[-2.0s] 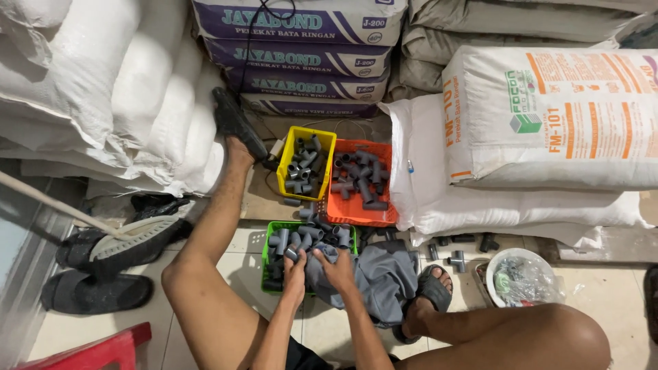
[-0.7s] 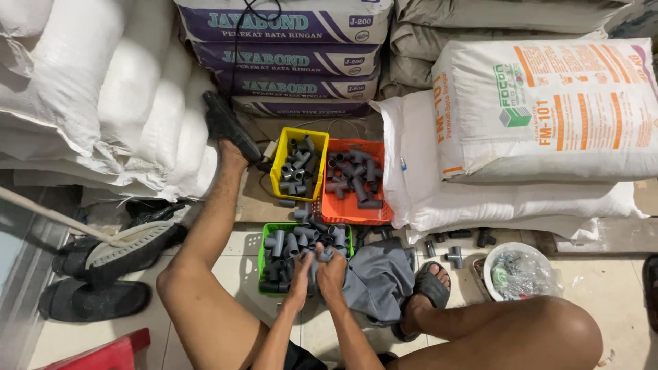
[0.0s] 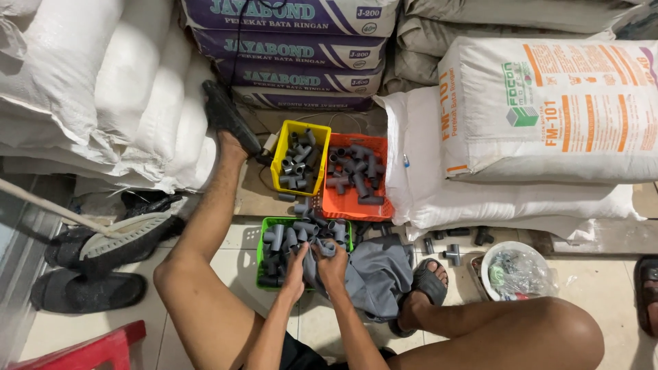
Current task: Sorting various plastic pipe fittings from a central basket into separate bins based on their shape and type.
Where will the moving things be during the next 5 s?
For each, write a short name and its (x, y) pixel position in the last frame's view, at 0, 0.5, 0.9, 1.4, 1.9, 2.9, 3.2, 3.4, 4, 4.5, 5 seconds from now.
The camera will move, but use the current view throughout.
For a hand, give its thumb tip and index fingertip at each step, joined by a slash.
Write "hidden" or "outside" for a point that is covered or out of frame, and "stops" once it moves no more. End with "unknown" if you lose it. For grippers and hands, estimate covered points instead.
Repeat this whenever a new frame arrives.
left hand: (307, 236)/(296, 237) (293, 238)/(302, 241) (293, 239)/(305, 240) (297, 245)/(307, 242) (298, 246)/(311, 240) (314, 245)/(308, 245) (304, 250)/(320, 253) (311, 251)/(324, 250) (313, 252)/(321, 252) (318, 253)/(321, 254) (312, 245)/(305, 250)
right hand: (312, 247)/(316, 246) (311, 241)/(316, 262) (303, 251)/(314, 253) (305, 251)/(320, 259) (302, 254)/(313, 251) (328, 246)/(330, 256) (316, 260)/(324, 252) (329, 254)/(334, 253) (328, 262)/(329, 257) (332, 255)/(334, 253) (321, 250)/(324, 252)

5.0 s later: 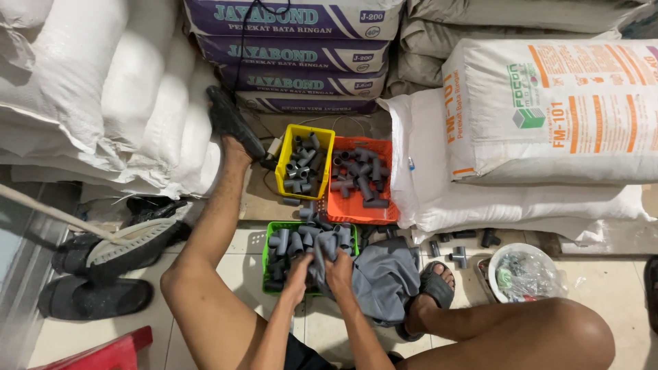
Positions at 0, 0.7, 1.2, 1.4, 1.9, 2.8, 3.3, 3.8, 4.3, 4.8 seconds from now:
grey plastic pipe fitting: (308, 258) (299, 260) (294, 263) (298, 260) (303, 260) (319, 257) (298, 260) (301, 261) (312, 260) (305, 267)
left hand: (314, 248)/(306, 253) (306, 251)/(304, 255) (298, 252)/(299, 257) (305, 254)/(299, 255) (298, 250)/(297, 256) (329, 260)/(320, 250) (292, 247)/(303, 270) (303, 254)/(311, 266) (314, 253)/(310, 256) (313, 256)/(324, 260)
right hand: (323, 253)/(326, 255) (325, 258)/(324, 256) (314, 267)/(322, 266) (323, 258)/(326, 266) (315, 255)/(332, 242) (337, 252)/(338, 262) (311, 264)/(315, 255) (311, 265)/(319, 253) (321, 252)/(326, 259) (314, 263)/(323, 249)

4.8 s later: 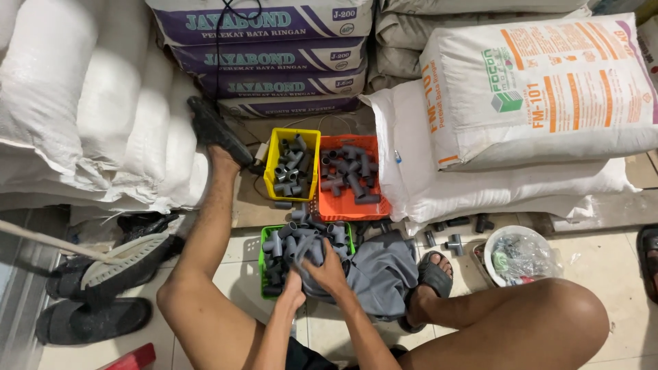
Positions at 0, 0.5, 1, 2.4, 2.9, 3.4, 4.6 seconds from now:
grey plastic pipe fitting: (298, 267) (305, 260) (303, 259) (301, 255) (308, 260) (300, 256) (311, 254)
left hand: (305, 255)/(317, 259) (306, 256)/(313, 255) (308, 254)/(313, 254) (300, 255)/(304, 246) (316, 268)/(314, 249) (304, 252)/(304, 245) (316, 250)/(313, 251)
right hand: (306, 262)/(314, 248) (323, 254)/(326, 247) (326, 254)/(328, 252) (326, 257)/(319, 242) (327, 251)/(331, 256) (323, 251)/(322, 259) (330, 254)/(328, 252)

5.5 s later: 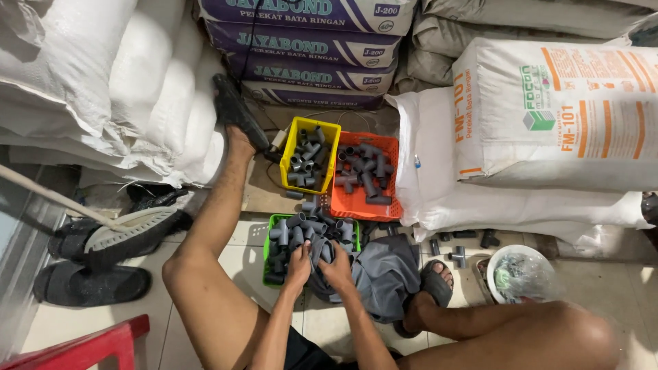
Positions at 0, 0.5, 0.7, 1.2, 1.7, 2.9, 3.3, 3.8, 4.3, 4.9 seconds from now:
grey plastic pipe fitting: (308, 250) (310, 248) (305, 247) (315, 247) (310, 244) (311, 249) (319, 245) (311, 250) (317, 246) (322, 248)
left hand: (307, 242)/(311, 243) (309, 240)/(312, 242) (303, 239)/(307, 237) (326, 245)/(310, 239) (317, 235)/(304, 240) (303, 238)/(304, 242) (303, 234)/(299, 237) (300, 237)/(301, 244) (320, 243)/(319, 241) (325, 248)/(316, 248)
right hand: (318, 258)/(328, 241) (326, 248)/(334, 241) (318, 248)/(322, 247) (333, 263)/(333, 263) (341, 243)/(352, 236) (307, 254)/(311, 254) (309, 249)/(322, 234) (308, 257)/(315, 246) (341, 239)/(334, 243) (339, 242)/(331, 265)

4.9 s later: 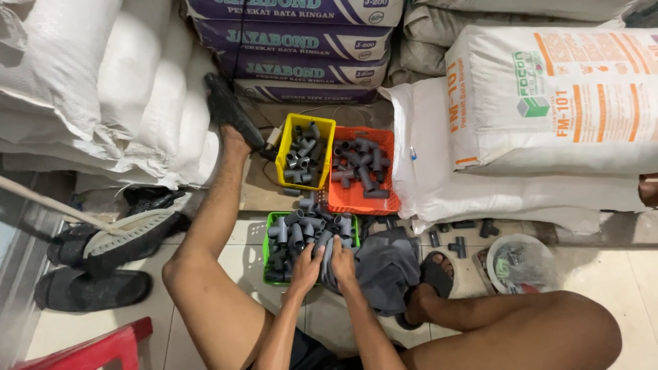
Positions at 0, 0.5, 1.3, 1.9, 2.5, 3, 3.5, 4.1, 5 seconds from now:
grey plastic pipe fitting: (320, 244) (300, 167) (306, 171) stops
grey plastic tee fitting: hidden hidden (299, 216) (306, 253) (310, 250) (316, 248) (319, 217) (315, 234) (303, 241)
left hand: (322, 244)/(314, 244) (304, 178)/(292, 177) (300, 215)/(297, 217) (297, 243)/(300, 260) (312, 240)/(308, 249) (312, 236)/(306, 252) (323, 217)/(312, 207) (313, 236)/(309, 227) (313, 239)/(309, 236)
right hand: (337, 237)/(330, 261) (373, 225)/(371, 227) (339, 245)/(346, 239) (304, 257)/(312, 260) (321, 256)/(322, 248) (322, 253)/(328, 243) (329, 253)/(335, 245) (344, 238)/(345, 237) (326, 248)/(323, 232)

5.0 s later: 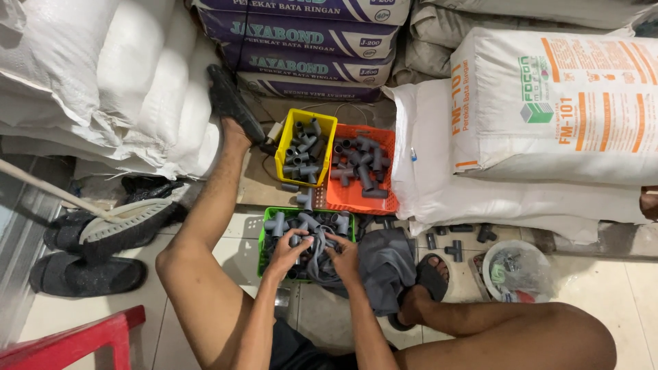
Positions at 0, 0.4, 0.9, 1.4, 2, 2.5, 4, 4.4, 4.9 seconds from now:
grey plastic tee fitting: (302, 241) (313, 247) (306, 245) (309, 249) (316, 248) (312, 248) (316, 243) (306, 243) (309, 241)
left hand: (313, 240)/(309, 236) (318, 246)/(312, 241) (299, 232)/(299, 236) (301, 237)/(301, 239) (307, 240)/(306, 241) (305, 242)/(305, 245) (312, 238)/(310, 243) (303, 233)/(302, 235) (311, 239)/(299, 239)
right hand: (326, 249)/(324, 233) (391, 247)/(394, 237) (310, 246)/(315, 247) (306, 257)/(307, 245) (323, 244)/(326, 255) (318, 246)/(321, 252) (320, 246)/(324, 249) (327, 238)/(329, 237) (316, 253)/(317, 235)

